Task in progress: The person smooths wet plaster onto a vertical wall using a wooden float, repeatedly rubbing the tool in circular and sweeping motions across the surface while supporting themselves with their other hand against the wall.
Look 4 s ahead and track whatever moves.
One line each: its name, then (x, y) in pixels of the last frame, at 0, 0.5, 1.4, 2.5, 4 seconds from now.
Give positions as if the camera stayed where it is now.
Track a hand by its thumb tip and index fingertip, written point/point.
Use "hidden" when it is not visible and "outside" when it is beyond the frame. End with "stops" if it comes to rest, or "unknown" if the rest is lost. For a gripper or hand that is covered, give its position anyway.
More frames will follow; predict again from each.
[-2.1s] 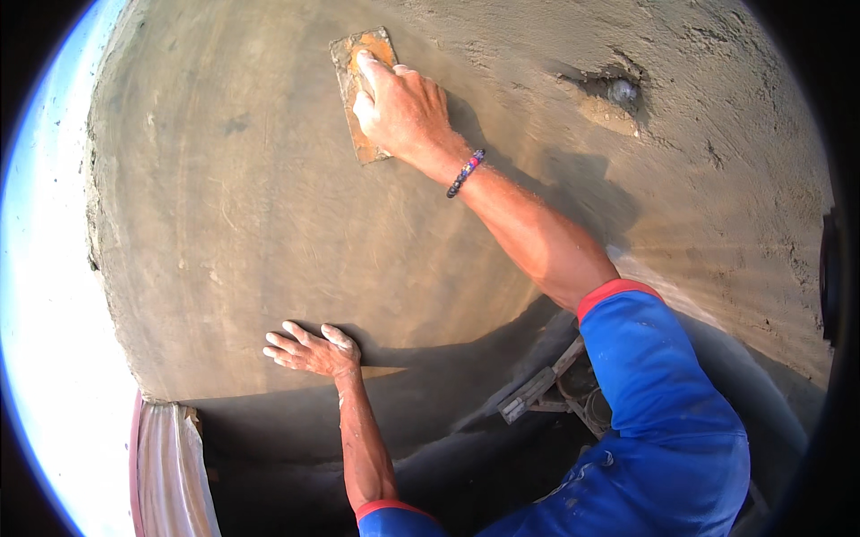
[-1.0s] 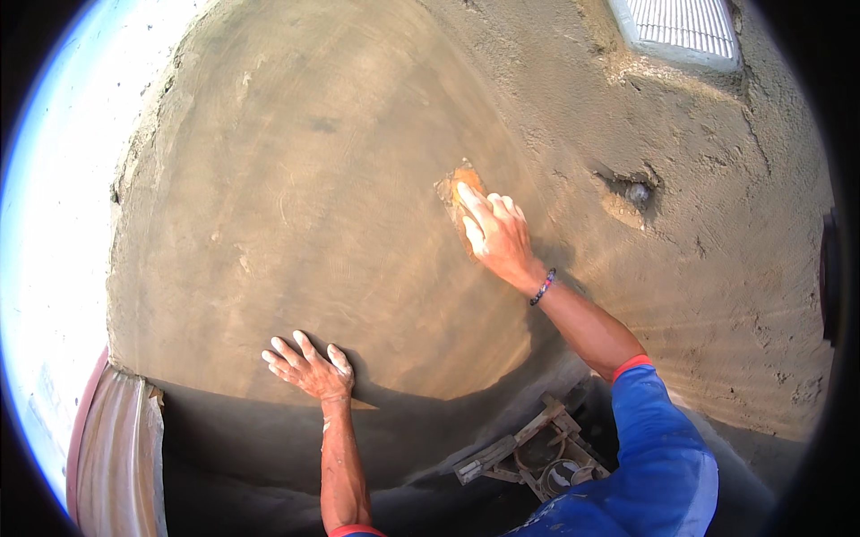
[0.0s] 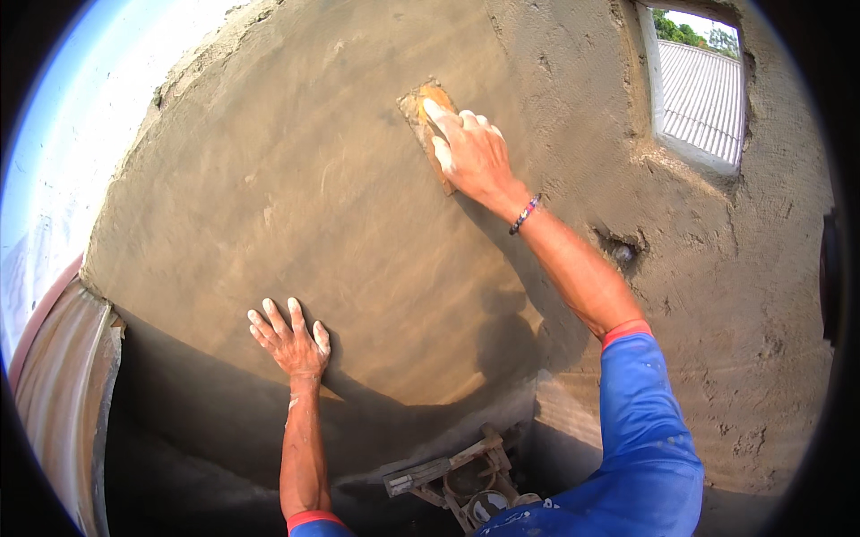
orange wooden plastering float: (435, 134) (492, 157) (503, 281) (519, 328) (495, 253)
left hand: (315, 319)/(293, 296) (313, 318)/(287, 296) (309, 323)/(274, 296) (307, 320)/(274, 293) unknown
right hand: (444, 138)/(440, 109) (490, 108)/(491, 86) (500, 293)/(510, 265) (518, 334)/(529, 308) (495, 265)/(508, 232)

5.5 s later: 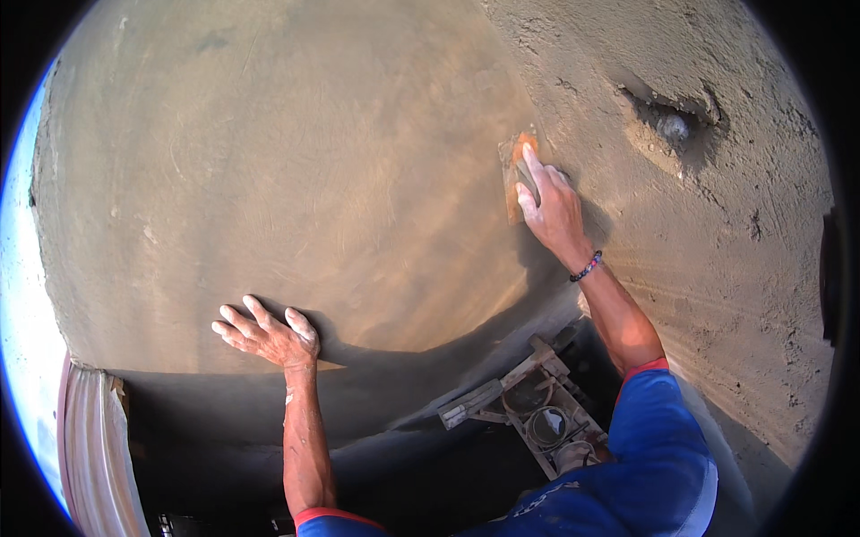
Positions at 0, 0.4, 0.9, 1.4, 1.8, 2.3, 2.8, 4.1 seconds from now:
orange wooden plastering float: (520, 175) (357, 59) (494, 150) (475, 92) (435, 23) (391, 30) (523, 173) (453, 80)
left hand: (287, 307)/(245, 294) (291, 302)/(251, 290) (298, 299)/(261, 288) (300, 300)/(263, 288) (302, 298)/(265, 285) (295, 299)/(259, 286) (290, 312)/(253, 298) (289, 308)/(252, 296)
right hand: (522, 188)/(528, 144) (368, 63)/(353, 17) (494, 159)/(494, 115) (477, 91)/(479, 38) (434, 20)/outside (398, 33)/outside (521, 184)/(536, 139) (461, 87)/(462, 35)

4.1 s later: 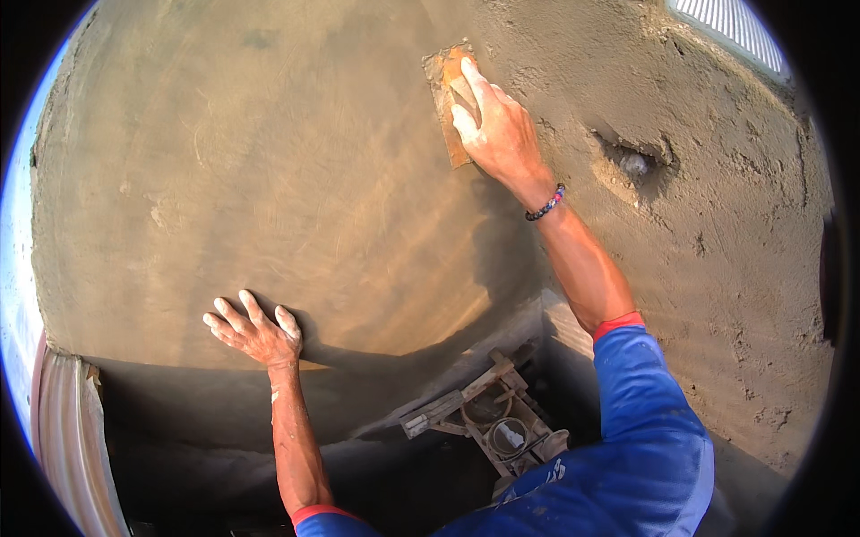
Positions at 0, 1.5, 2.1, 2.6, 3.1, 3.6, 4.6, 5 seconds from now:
orange wooden plastering float: (457, 105) (492, 171) (461, 126) (466, 214) (508, 227) (490, 221) (403, 8) (510, 246)
right hand: (463, 112)/(472, 65) (491, 170)/(498, 127) (463, 130)/(476, 84) (462, 225)/(476, 187) (506, 238)/(517, 205) (484, 232)/(501, 196) outside (510, 248)/(527, 220)

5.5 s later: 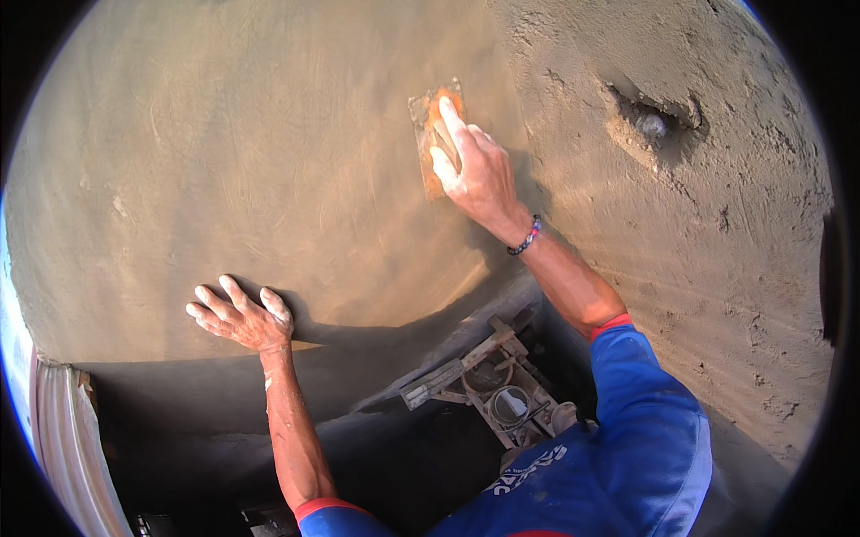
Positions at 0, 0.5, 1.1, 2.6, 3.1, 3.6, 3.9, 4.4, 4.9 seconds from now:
orange wooden plastering float: (442, 138) (502, 150) outside outside (342, 27) (276, 219) (116, 169) (209, 208) (198, 247)
left hand: (263, 286)/(222, 274) (268, 284)/(230, 272) (276, 280)/(241, 268) (283, 269)/(248, 255) (298, 258)/(261, 240) (346, 308)/(307, 296) (385, 354)/(351, 346) (396, 412)/(382, 402) (302, 288)/(224, 294)
right hand: (441, 152)/(447, 101) (502, 159)/(511, 120) unknown

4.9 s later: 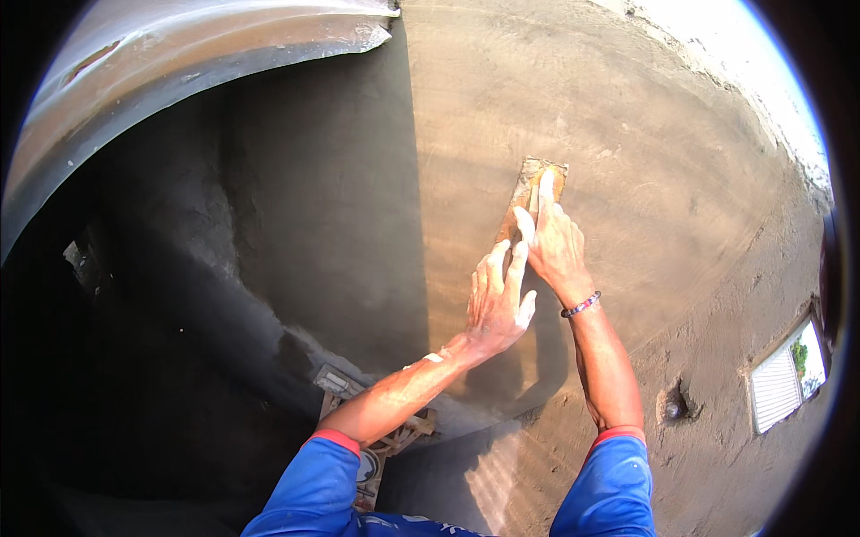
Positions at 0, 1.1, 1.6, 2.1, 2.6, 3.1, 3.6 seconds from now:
orange wooden plastering float: (533, 208) (356, 170) (303, 187) (275, 158) (337, 152) (386, 221) (362, 169)
left hand: (527, 295)/(520, 244) (367, 183)/(349, 164) (302, 183)/(286, 176) (271, 148)/(258, 139) (346, 152)/(330, 135) (396, 235)/(382, 216) (373, 175)/(357, 153)
right hand: (525, 213)/(551, 172) (624, 195)/(625, 167) (622, 194)/(621, 166) (628, 195)/(627, 167) stops

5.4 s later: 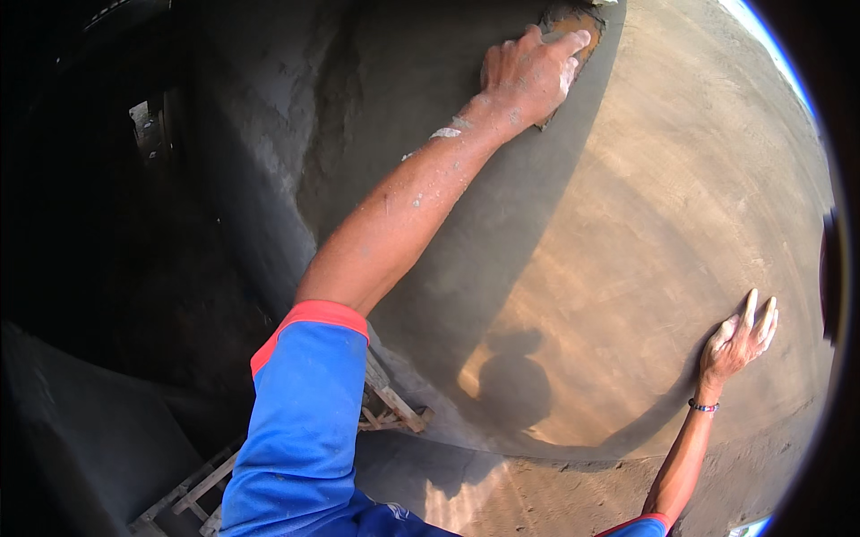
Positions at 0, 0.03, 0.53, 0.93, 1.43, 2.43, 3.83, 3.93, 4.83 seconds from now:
orange wooden plastering float: (564, 60) (553, 56) (501, 194) (378, 195) (525, 270) (428, 235) (396, 158) (426, 212) (521, 139)
left hand: (566, 75)/(578, 47) (549, 65)/(557, 38) (496, 207)/(501, 176) (370, 179)/(359, 168) (527, 285)/(529, 255) (432, 223)/(420, 203) (398, 150)/(384, 138) (432, 204)/(421, 187) (516, 159)/(517, 127)

